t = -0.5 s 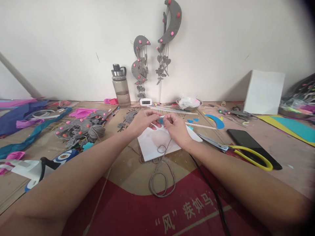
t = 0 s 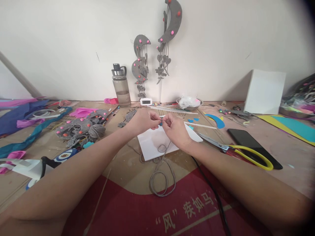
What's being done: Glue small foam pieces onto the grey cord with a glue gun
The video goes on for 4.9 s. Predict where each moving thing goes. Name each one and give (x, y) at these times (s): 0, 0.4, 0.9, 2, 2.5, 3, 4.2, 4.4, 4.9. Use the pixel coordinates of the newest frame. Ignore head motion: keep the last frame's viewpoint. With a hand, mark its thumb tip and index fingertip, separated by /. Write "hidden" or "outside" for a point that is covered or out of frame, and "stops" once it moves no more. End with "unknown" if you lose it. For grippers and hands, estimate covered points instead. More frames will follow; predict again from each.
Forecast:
blue hot glue gun: hidden hidden (167, 125) (172, 109) (168, 111) (164, 115) stops
small blue foam piece: (161, 121) (157, 118) (143, 110) (148, 114) (145, 112) stops
grey cord: (161, 167) (161, 167) (167, 160) (170, 157) stops
left hand: (159, 123)/(161, 124) (155, 117)/(155, 118) (143, 108)/(142, 109) (149, 112)/(146, 115) (145, 111)/(142, 113) stops
right hand: (164, 122)/(163, 123) (161, 122)/(160, 120) (164, 107)/(160, 115) (171, 117)/(173, 116) (164, 120)/(166, 115) (162, 124)/(162, 120) stops

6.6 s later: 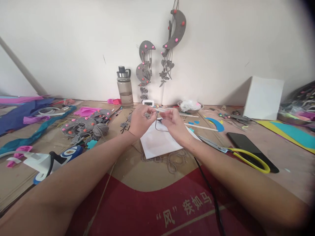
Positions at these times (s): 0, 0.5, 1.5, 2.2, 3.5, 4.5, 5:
small blue foam piece: (157, 113) (161, 116) (163, 119) (165, 121) (164, 123) (140, 106) (128, 99)
grey cord: (171, 157) (171, 157) (171, 157) (171, 157) (171, 158) (172, 144) (153, 152)
left hand: (155, 114)/(154, 114) (160, 115)/(159, 117) (163, 118)/(161, 120) (164, 122)/(166, 123) (165, 123)/(165, 123) (140, 106)/(139, 108) (130, 97)/(128, 99)
right hand: (163, 119)/(166, 115) (163, 118)/(165, 121) (167, 118)/(166, 120) (168, 121)/(167, 123) (166, 122)/(166, 125) (171, 106)/(164, 111) unknown

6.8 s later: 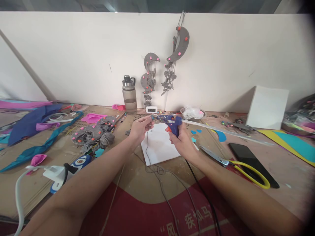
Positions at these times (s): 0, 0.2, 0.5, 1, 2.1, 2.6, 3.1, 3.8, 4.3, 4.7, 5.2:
blue hot glue gun: (173, 123) (172, 123) (173, 123) (172, 125) (172, 125) (174, 128) (167, 132) stops
small blue foam piece: (152, 118) (152, 118) (154, 118) (154, 119) (154, 119) (152, 120) (159, 122) (161, 121) (163, 123) stops
grey cord: (157, 170) (158, 170) (158, 171) (158, 171) (158, 171) (158, 171) (159, 171) (165, 181) stops
left hand: (153, 118)/(152, 118) (154, 118)/(152, 119) (156, 119)/(154, 119) (156, 120)/(154, 120) (156, 120)/(154, 120) (154, 120)/(152, 120) (160, 123)/(160, 123) (159, 122)/(161, 123) (160, 124)/(161, 125) (161, 125)/(162, 126) (163, 127)/(165, 127)
right hand: (171, 132)/(171, 126) (170, 133)/(171, 127) (170, 132)/(171, 126) (170, 132)/(171, 125) (169, 133)/(171, 127) (176, 134)/(177, 137) (170, 128)/(173, 128) (166, 124)/(165, 125) stops

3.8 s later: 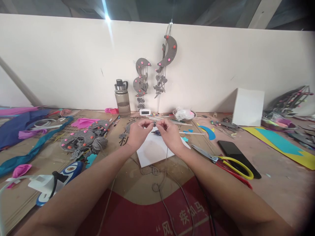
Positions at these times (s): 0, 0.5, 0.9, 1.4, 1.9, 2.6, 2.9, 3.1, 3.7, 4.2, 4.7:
blue hot glue gun: (158, 132) (158, 132) (158, 132) (158, 132) (158, 132) (158, 132) (158, 132) (158, 132) (158, 132) (158, 132) (167, 134)
small blue foam piece: (155, 123) (156, 125) (157, 126) (158, 125) (157, 128) (155, 127) (156, 128) (156, 129) (146, 126) stops
grey cord: (160, 182) (161, 182) (160, 182) (160, 182) (160, 183) (160, 183) (161, 182) (160, 182) (160, 184) (142, 196) (141, 196)
left hand: (153, 124)/(154, 125) (153, 126)/(155, 127) (154, 127)/(156, 128) (156, 129)/(158, 128) (154, 131)/(157, 132) (153, 127)/(154, 127) (156, 127)/(155, 128) (156, 128)/(155, 129) (147, 125)/(146, 126) stops
right hand: (159, 125)/(158, 126) (159, 126)/(159, 128) (159, 126)/(160, 128) (160, 126)/(159, 128) (159, 129)/(158, 129) (157, 127)/(158, 130) (158, 127)/(160, 130) (158, 128)/(159, 128) (155, 134)/(152, 138) (136, 175)/(136, 175) (167, 141)/(173, 141)

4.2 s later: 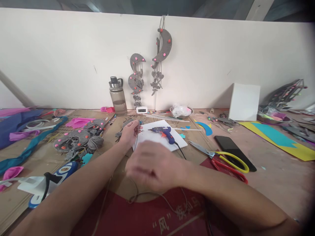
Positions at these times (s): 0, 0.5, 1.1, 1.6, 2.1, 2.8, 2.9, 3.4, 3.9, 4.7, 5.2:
blue hot glue gun: (166, 133) (164, 131) (161, 122) (158, 125) (159, 126) (158, 126) (159, 126) (158, 126) (158, 126) (159, 127) (165, 121)
right hand: (129, 173)/(130, 173) (164, 138)/(170, 137) (158, 130)/(158, 125) (156, 132)/(157, 127) (157, 133)/(157, 130) (157, 134)/(157, 129) (157, 134)/(157, 129) (158, 134)/(157, 130) (157, 134)/(157, 129) (157, 134)/(157, 130) (163, 129)/(162, 127)

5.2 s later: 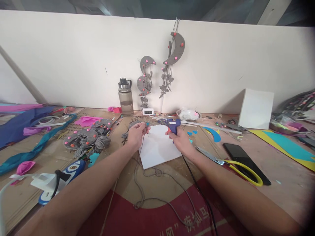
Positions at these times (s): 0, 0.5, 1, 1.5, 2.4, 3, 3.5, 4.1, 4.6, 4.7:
blue hot glue gun: (172, 125) (172, 132) (178, 134) stops
small blue foam piece: (148, 124) (152, 124) (156, 123) (157, 123) (159, 127) (158, 131) stops
grey cord: (143, 198) (143, 198) (144, 198) (146, 191) (146, 190) (146, 190) (145, 191) stops
left hand: (147, 123)/(146, 125) (154, 125)/(153, 125) (154, 124)/(155, 124) (155, 123)/(154, 124) (159, 125)/(158, 127) (158, 129)/(158, 129) (160, 133)/(157, 134) (158, 132)/(160, 130) (160, 134)/(160, 133) (161, 137)/(159, 134)
right hand: (171, 133)/(169, 131) (172, 131)/(176, 133) (157, 126)/(161, 125) (158, 125)/(160, 129) (160, 125)/(161, 127) (161, 131)/(162, 133) stops

